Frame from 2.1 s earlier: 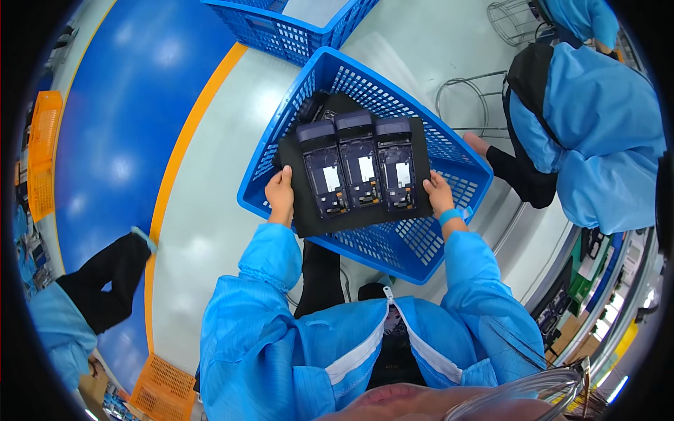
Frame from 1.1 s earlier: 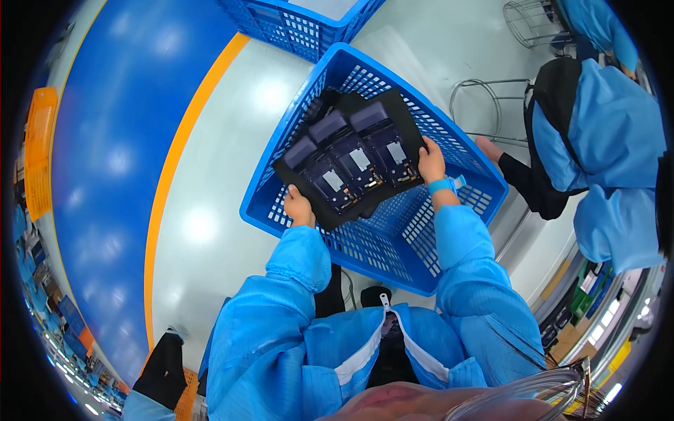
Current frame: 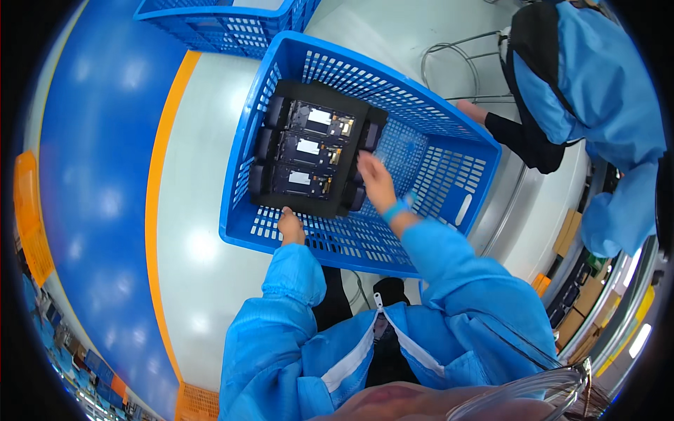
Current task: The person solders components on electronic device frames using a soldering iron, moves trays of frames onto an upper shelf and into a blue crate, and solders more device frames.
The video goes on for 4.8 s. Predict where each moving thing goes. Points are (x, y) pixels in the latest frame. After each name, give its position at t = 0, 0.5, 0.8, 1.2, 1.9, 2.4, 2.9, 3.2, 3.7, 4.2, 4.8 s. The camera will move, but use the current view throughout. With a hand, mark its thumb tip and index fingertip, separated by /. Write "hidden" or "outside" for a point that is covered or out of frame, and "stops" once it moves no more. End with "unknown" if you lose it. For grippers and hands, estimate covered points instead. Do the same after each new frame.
black foam tray with three device frames: (310, 149) (331, 169) (331, 169) (331, 169) (331, 169) (331, 169) (331, 169) (331, 169) hidden hidden hidden
black foam tray with three device frames: (567, 295) (567, 295) (567, 295) (567, 295) (556, 298) (531, 357) (485, 388) (476, 362) (485, 380) stops
left hand: (284, 207)/(295, 213) (353, 259)/(357, 254) (416, 290)/(421, 284) (454, 247)/(457, 242) (544, 275)/(525, 267) (501, 348)/(489, 345) (437, 394)/(422, 396) (453, 403)/(438, 395) (524, 333)/(530, 320) (514, 340)/(519, 332) (517, 344)/(520, 335)
right hand: (362, 166)/(361, 154) (413, 306)/(407, 301) (464, 334)/(458, 327) (458, 420)/(460, 413) (458, 404)/(460, 398) (477, 382)/(478, 368) (445, 403)/(442, 393) (445, 408)/(443, 402) (448, 404)/(455, 402) (448, 402)/(458, 397) (448, 411)/(458, 406)

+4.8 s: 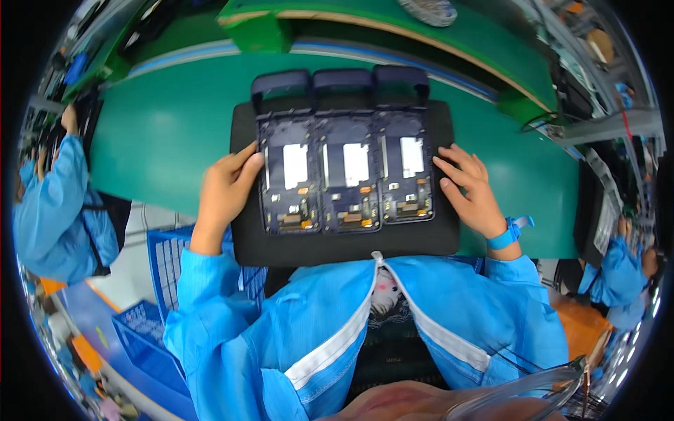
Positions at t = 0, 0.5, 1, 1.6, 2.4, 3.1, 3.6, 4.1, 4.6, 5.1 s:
soldering iron: outside outside (487, 5) (483, 139) (474, 157) (475, 162) (477, 162) (478, 163) (470, 154) (459, 146)
left hand: (259, 162)/(254, 147) (225, 125)/(222, 126) (220, 128)/(221, 128) (235, 134)/(227, 131) (228, 136)/(222, 136) (228, 135)/(223, 136) (228, 135)/(222, 136) (229, 134)/(222, 136) (231, 135)/(226, 136) (233, 133)/(231, 136)
right hand: (450, 184)/(440, 162) outside outside (476, 112)/(467, 125) (429, 120)/(431, 124) (426, 126)/(429, 126) (424, 127)/(429, 126) (424, 128)/(429, 127) (400, 123)/(406, 120) (371, 123)/(377, 125)

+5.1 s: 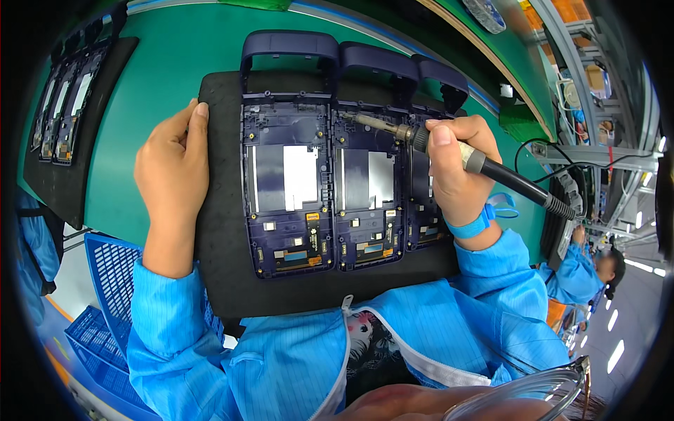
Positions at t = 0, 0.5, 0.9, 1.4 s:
soldering iron: (463, 157) (462, 157) (460, 157) (408, 145)

